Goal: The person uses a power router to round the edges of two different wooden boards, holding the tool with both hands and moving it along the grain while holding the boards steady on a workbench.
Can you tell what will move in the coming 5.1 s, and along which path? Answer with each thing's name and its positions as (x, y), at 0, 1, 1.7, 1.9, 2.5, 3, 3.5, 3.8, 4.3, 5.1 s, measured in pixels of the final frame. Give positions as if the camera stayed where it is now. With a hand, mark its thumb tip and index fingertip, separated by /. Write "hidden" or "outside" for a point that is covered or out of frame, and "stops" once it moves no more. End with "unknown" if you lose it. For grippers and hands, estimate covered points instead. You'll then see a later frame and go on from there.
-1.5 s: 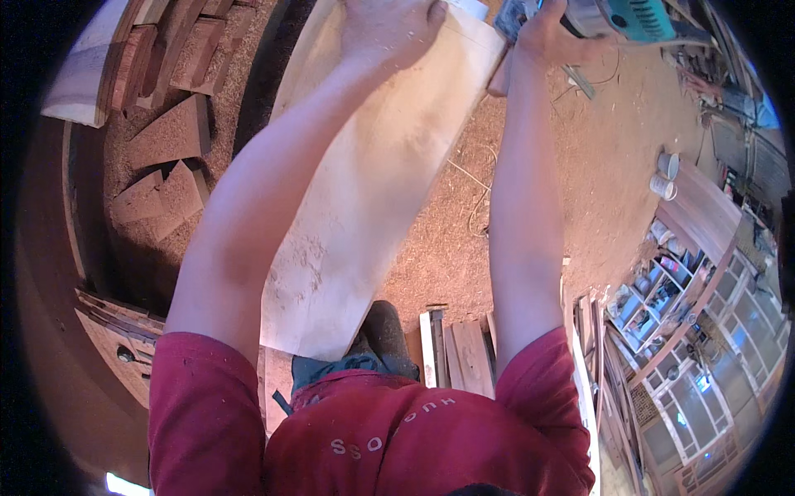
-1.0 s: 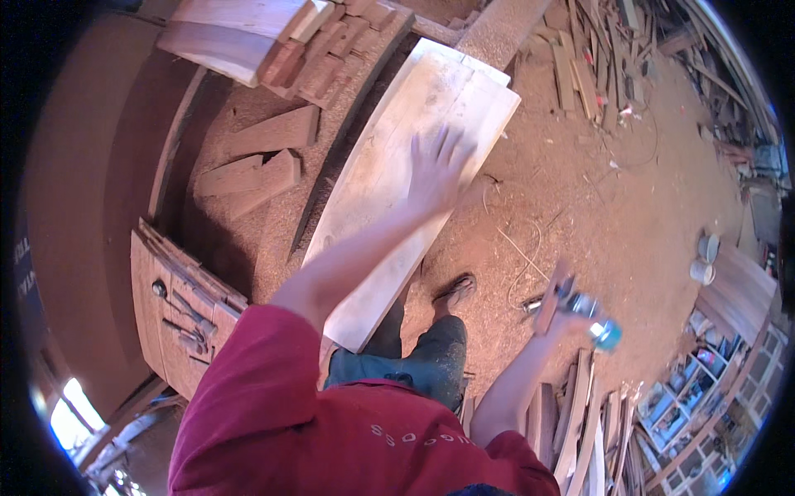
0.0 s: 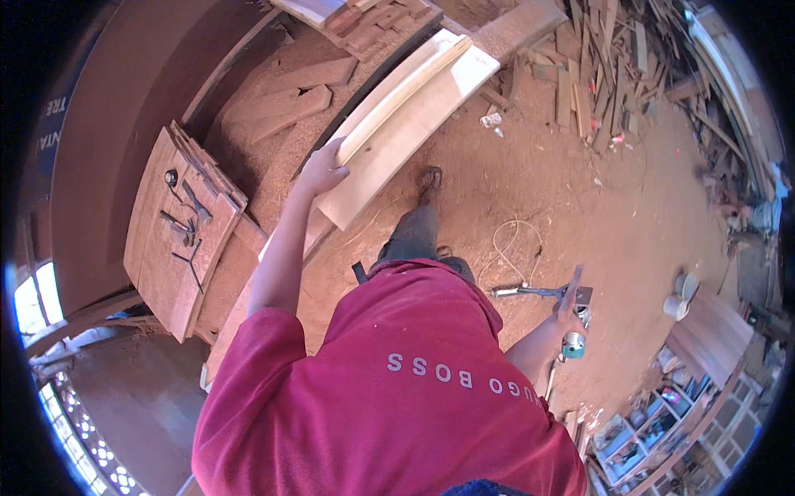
teal power router: hidden (607, 209) (624, 188) (627, 194) (639, 193) (638, 180) hidden hidden hidden (664, 233)
pale wooden board: (366, 134) (370, 125) (400, 105) (342, 87) (309, 19) outside outside outside (310, 1) (310, 1)
pale wooden board with seam: (404, 136) (404, 136) (404, 136) (404, 136) (404, 136) (404, 136) (404, 136) (404, 136) (404, 136) (398, 121)
left hand: (346, 171)/(346, 134) (356, 146)/(337, 122) (412, 123)/(386, 123) (337, 56)/(317, 63) outside (437, 47)/(435, 14) (411, 15)/(405, 1) outside (412, 27)/(400, 14) (355, 121)/(346, 124)

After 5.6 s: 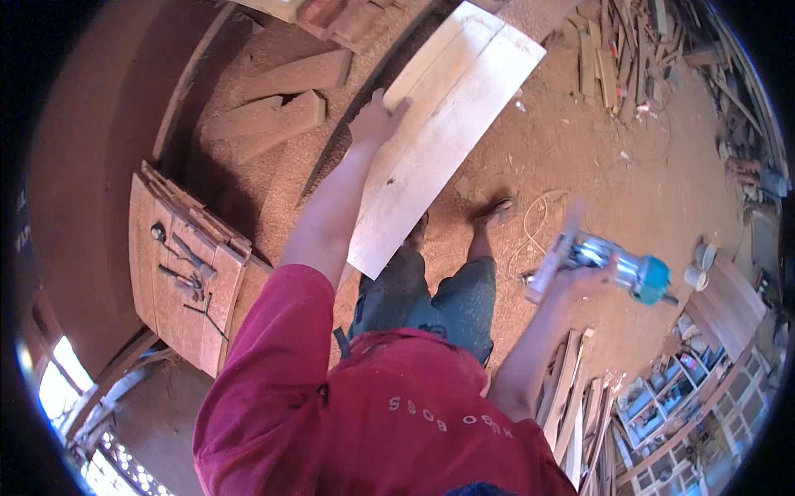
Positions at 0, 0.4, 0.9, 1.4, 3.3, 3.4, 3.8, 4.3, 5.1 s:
teal power router: (611, 267) (499, 239) (422, 237) (402, 266) (498, 144) (502, 142) (517, 115) (537, 84) (558, 52)
pale wooden board with seam: (429, 134) (411, 157) (398, 166) (404, 178) stops
left hand: (407, 105)/(381, 98) (387, 132)/(365, 125) (381, 131)/(359, 112) (403, 145)/(385, 118) (409, 154)/(387, 123) stops
right hand: (615, 254)/(613, 249) (472, 229)/(501, 231) (388, 240)/(432, 230) (365, 258)/(410, 251) (463, 130)/(515, 138) (464, 128)/(516, 135) (483, 101)/(538, 111) (504, 73)/(555, 82) (516, 38)/(569, 53)

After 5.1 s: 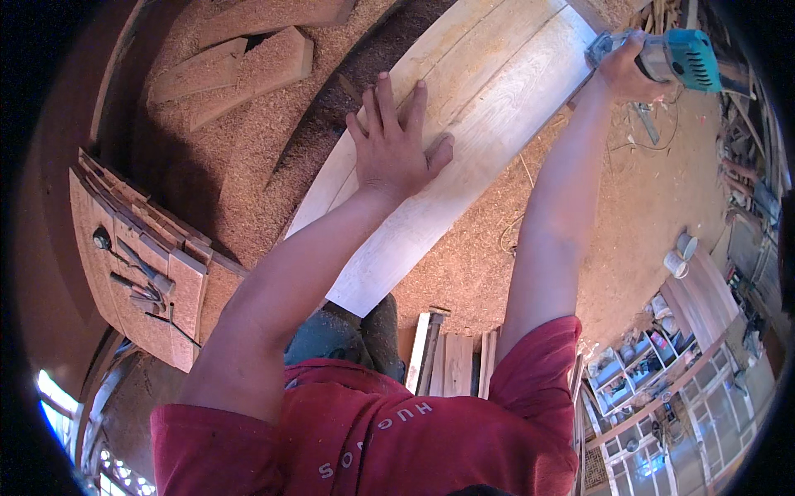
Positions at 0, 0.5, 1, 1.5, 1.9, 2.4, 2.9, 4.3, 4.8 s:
teal power router: (662, 60) (589, 153) (401, 319) (468, 242) (549, 162) (445, 268) (382, 335) (473, 236) (358, 357)
left hand: (438, 138)/(411, 84) (436, 125)/(415, 79) (433, 118)/(413, 74) (438, 120)/(418, 75) (434, 121)/(412, 75) (437, 113)/(416, 69) (435, 112)/(414, 68) (442, 109)/(420, 66) (441, 103)/(417, 59)
right hand: (623, 24)/(665, 61) (541, 129)/(603, 145) (393, 307)/(426, 288) (444, 221)/(461, 211) (502, 140)/(563, 154) (404, 248)/(451, 239) (378, 319)/(410, 316) (417, 235)/(472, 225) (357, 340)/(383, 339)

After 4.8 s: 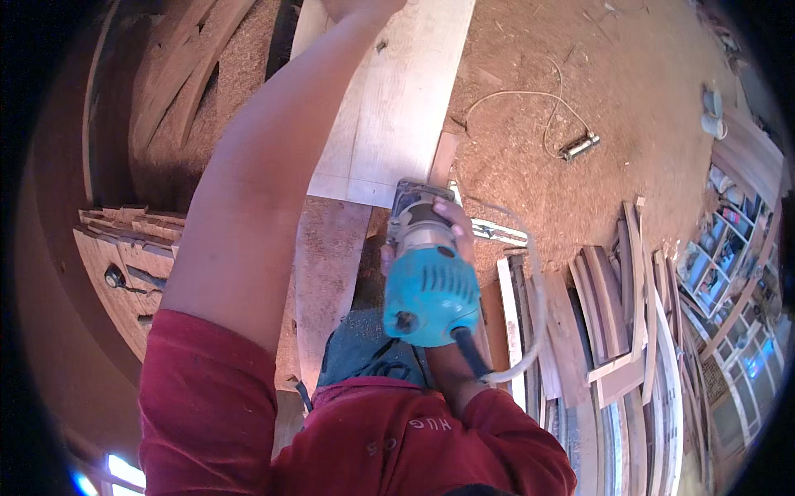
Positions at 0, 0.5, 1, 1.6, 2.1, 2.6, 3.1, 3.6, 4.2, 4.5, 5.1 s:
teal power router: (429, 270) (491, 113) (430, 276) (424, 260) (512, 35) (389, 289) (426, 135) outside outside outside outside
right hand: (419, 248)/(454, 225) (429, 68)/(491, 41) (386, 243)/(450, 214) (414, 231)/(456, 205) (432, 41)/(488, 19) (394, 258)/(421, 237) (434, 105)/(475, 85) outside outside outside outside

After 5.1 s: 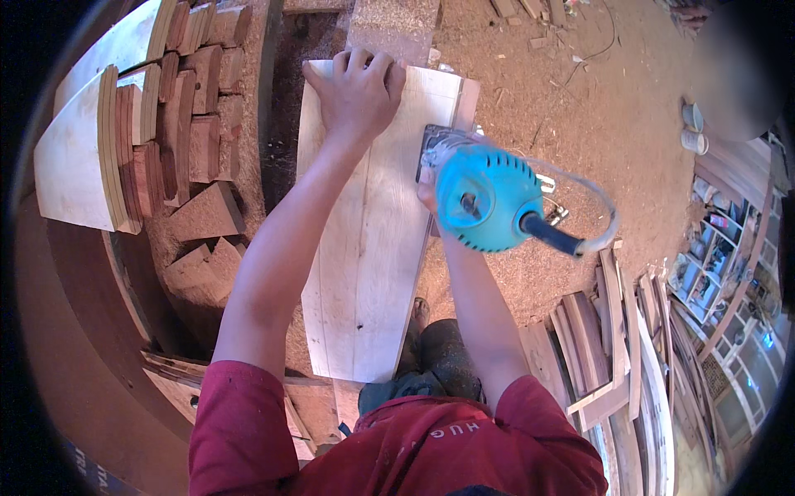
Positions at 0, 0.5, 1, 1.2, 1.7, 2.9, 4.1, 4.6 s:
teal power router: (479, 190) (497, 108) (504, 59) (489, 44) (557, 283) (530, 381) (516, 374) (416, 358)
pale wooden board with seam: (370, 217) (370, 217) (370, 217) (370, 217) (353, 216) outside (356, 244) (367, 254)
left hand: (396, 66)/(383, 67) (398, 67)/(383, 66) (397, 66)/(383, 65) (391, 67)/(378, 63) (449, 63)/(425, 54) outside (354, 324)/(343, 309) (347, 260)/(325, 237)
right hand: (481, 160)/(468, 133) (423, 113)/(477, 82) (436, 66)/(514, 49) (446, 32)/(514, 20) (570, 278)/(560, 268) (547, 384)/(542, 367) (513, 371)/(516, 361) (383, 366)/(428, 350)

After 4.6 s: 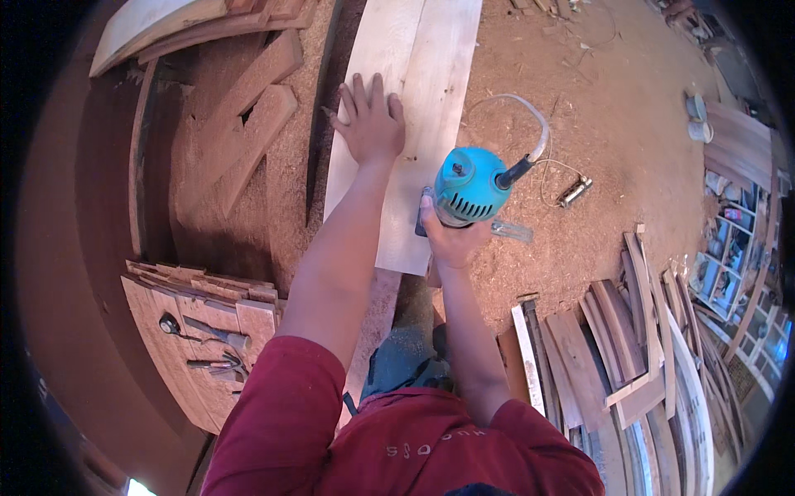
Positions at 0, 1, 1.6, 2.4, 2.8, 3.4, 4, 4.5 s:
teal power router: (467, 190) (487, 178) (495, 75) (498, 14) outside outside outside (467, 261)
right hand: (424, 203)/(481, 182) (437, 170)/(478, 151) (447, 75)/(486, 63) (456, 17)/(508, 8) outside outside outside (425, 259)/(459, 222)

